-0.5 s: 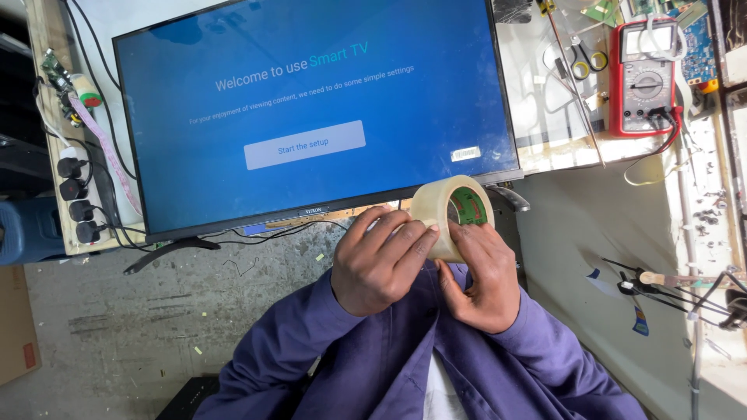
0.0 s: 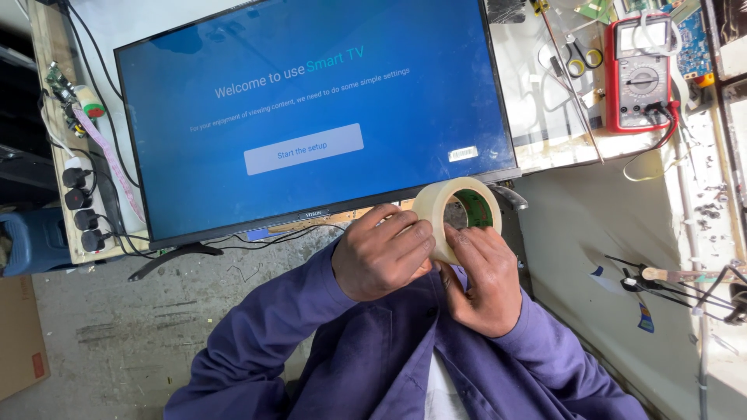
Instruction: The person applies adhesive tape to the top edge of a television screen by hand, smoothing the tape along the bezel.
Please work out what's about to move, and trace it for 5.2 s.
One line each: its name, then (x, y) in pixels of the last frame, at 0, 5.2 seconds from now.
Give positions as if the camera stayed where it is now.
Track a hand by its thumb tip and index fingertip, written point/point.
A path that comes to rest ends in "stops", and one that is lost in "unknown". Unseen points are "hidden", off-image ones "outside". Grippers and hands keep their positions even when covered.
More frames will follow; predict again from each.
roll of clear adhesive tape: (458, 219) (553, 118)
left hand: (432, 234)/(427, 239) (76, 173)/(122, 175)
right hand: (439, 258)/(439, 232) (387, 357)/(403, 391)

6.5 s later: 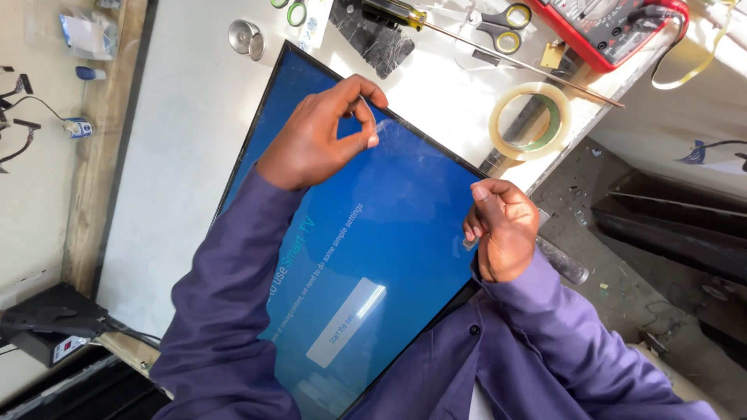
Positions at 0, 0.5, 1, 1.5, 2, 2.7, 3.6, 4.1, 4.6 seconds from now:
strip of clear tape: (427, 157) (403, 259) (380, 276) (416, 184) (413, 135) (410, 128) stops
left hand: (379, 134)/(387, 110) (365, 274)/(385, 238) (324, 343)/(337, 294) (346, 160)/(357, 129) (365, 98)/(367, 65) (368, 92)/(370, 58) stops
right hand: (480, 190)/(475, 193) (447, 225)/(473, 146) (432, 259)/(431, 247) (478, 202)/(481, 208) (463, 147)/(472, 159) (456, 155)/(469, 160) stops

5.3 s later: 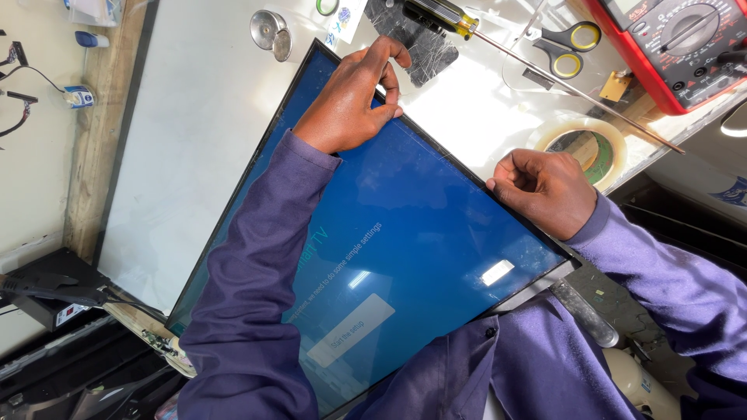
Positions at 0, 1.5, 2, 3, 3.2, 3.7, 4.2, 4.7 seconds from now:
strip of clear tape: (446, 149) (445, 149) (445, 149) (441, 150) (439, 150) (436, 149) (417, 142) (359, 170)
left hand: (399, 106)/(412, 66) (402, 105)/(413, 65) (399, 105)/(412, 67) (402, 105)/(410, 66) (400, 104)/(409, 66) (398, 106)/(404, 60) (343, 65)/(332, 41) (330, 81)/(318, 51)
right hand: (491, 183)/(509, 194) (488, 187)/(509, 197) (491, 187)/(510, 197) (475, 190)/(493, 173) (474, 187)/(491, 170) (474, 188)/(490, 168) (469, 186)/(485, 114) (416, 201)/(398, 141)

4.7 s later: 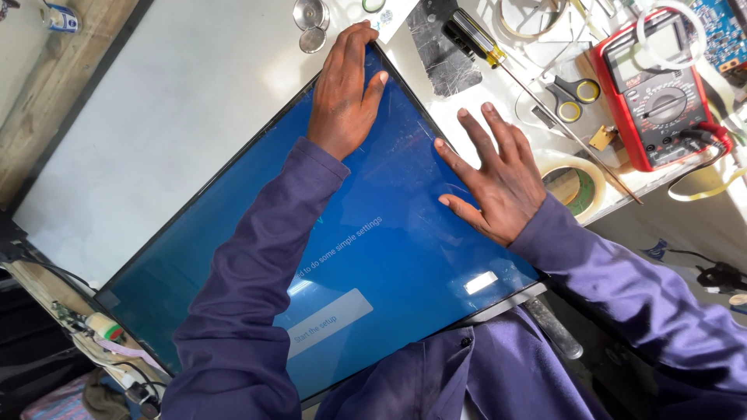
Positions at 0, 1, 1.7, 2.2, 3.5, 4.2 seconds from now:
left hand: (382, 69)/(379, 38) (386, 75)/(379, 39) (391, 76)/(379, 36) (391, 76)/(364, 29) (388, 76)/(377, 39) (389, 77)/(378, 39)
right hand: (440, 198)/(437, 139) (412, 184)/(417, 126) (456, 238)/(460, 178) (484, 270)/(488, 209) (416, 192)/(422, 134) (441, 219)/(448, 164)

